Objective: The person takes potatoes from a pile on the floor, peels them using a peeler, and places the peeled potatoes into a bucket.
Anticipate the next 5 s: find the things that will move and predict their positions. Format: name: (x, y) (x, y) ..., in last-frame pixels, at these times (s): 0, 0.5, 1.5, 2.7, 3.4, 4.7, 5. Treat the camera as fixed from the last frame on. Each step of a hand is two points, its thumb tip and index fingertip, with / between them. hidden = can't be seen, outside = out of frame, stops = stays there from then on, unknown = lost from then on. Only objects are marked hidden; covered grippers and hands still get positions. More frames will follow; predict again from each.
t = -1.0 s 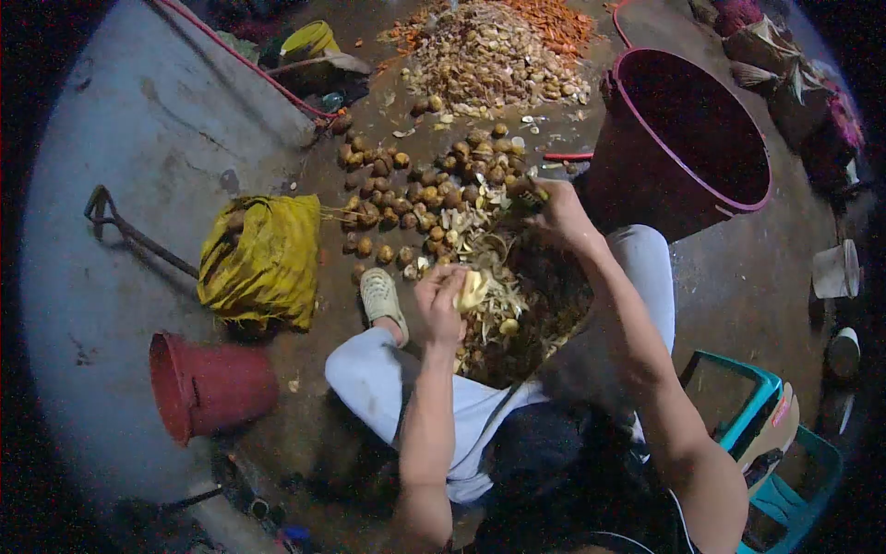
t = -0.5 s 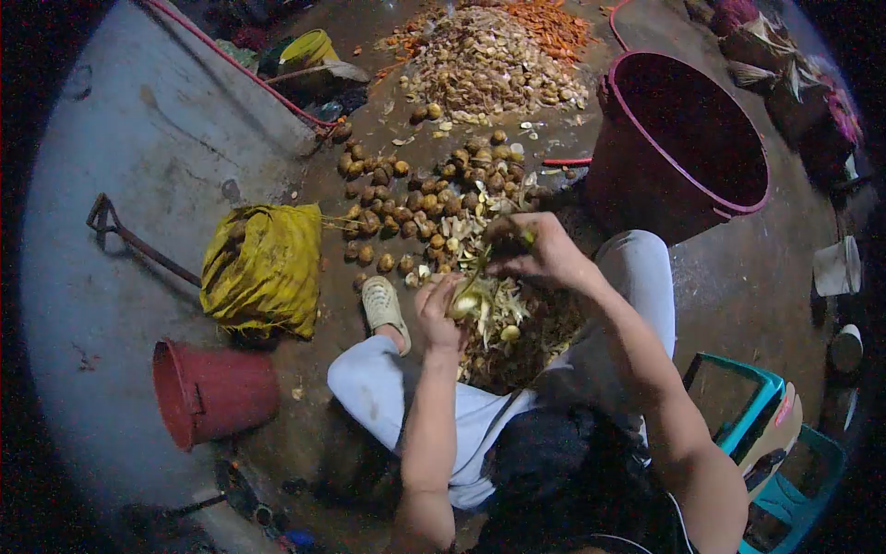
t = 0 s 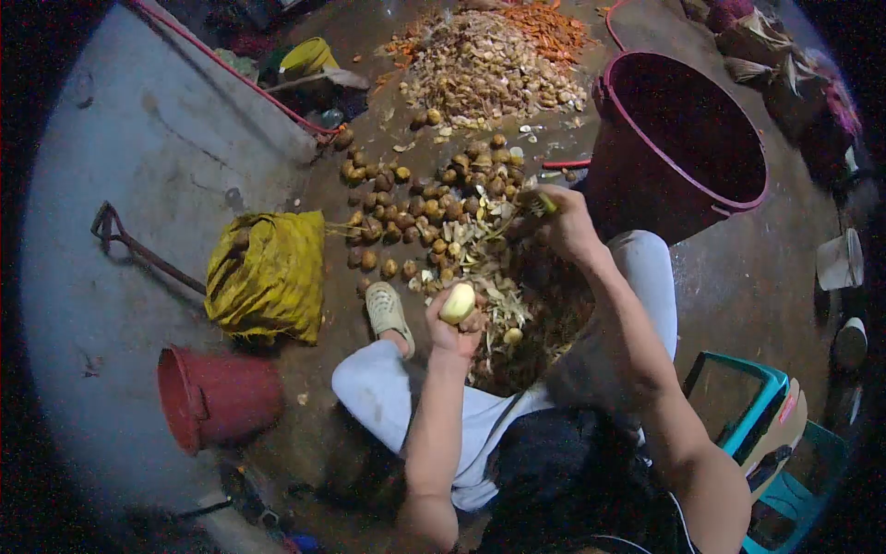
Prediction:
small peeled potato: (458, 303) (596, 175) hidden hidden hidden hidden hidden
large potato: (371, 229) (371, 229) (371, 229) (375, 222) (461, 234) (460, 301) (477, 313)
green-handled peeler: (527, 211) (678, 232) (603, 241) (546, 236) (509, 224) (508, 239) (534, 200)
left hand: (438, 289)/(461, 282) (590, 173)/(589, 159) (469, 258)/(460, 247) (363, 224)/(375, 218) (442, 209)/(464, 212) (445, 281)/(476, 272) (457, 291)/(484, 281)
right hand: (531, 233)/(518, 209) (645, 199)/(646, 198) (608, 230)/(617, 199) (574, 196)/(575, 199) (526, 233)/(516, 196) (520, 242)/(512, 220) (528, 208)/(521, 200)

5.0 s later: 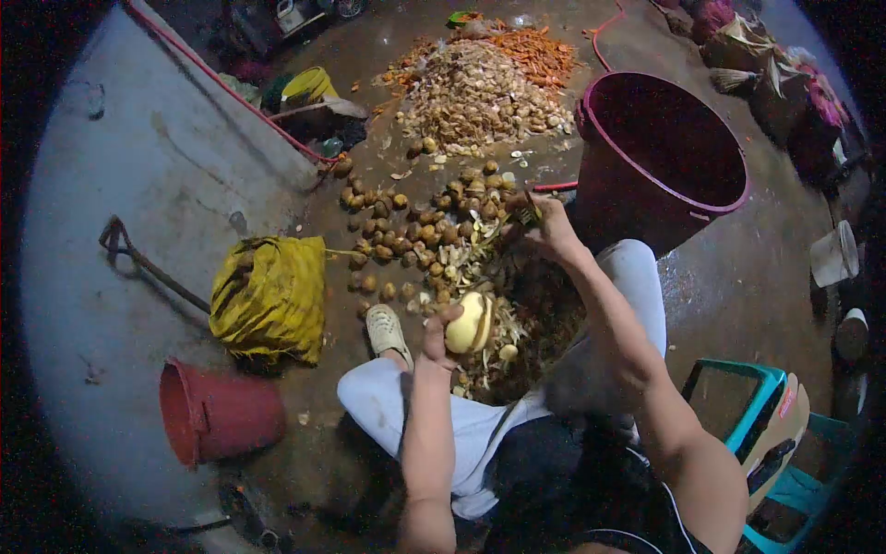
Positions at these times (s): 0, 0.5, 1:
large potato: (468, 323) (451, 310) (454, 312)
green-handled peeler: (518, 217) (492, 263) (488, 274)
left hand: (449, 302)/(474, 294) (438, 296)/(457, 279) (434, 296)/(454, 282)
right hand: (512, 225)/(506, 219) (504, 261)/(493, 239) (497, 273)/(486, 251)

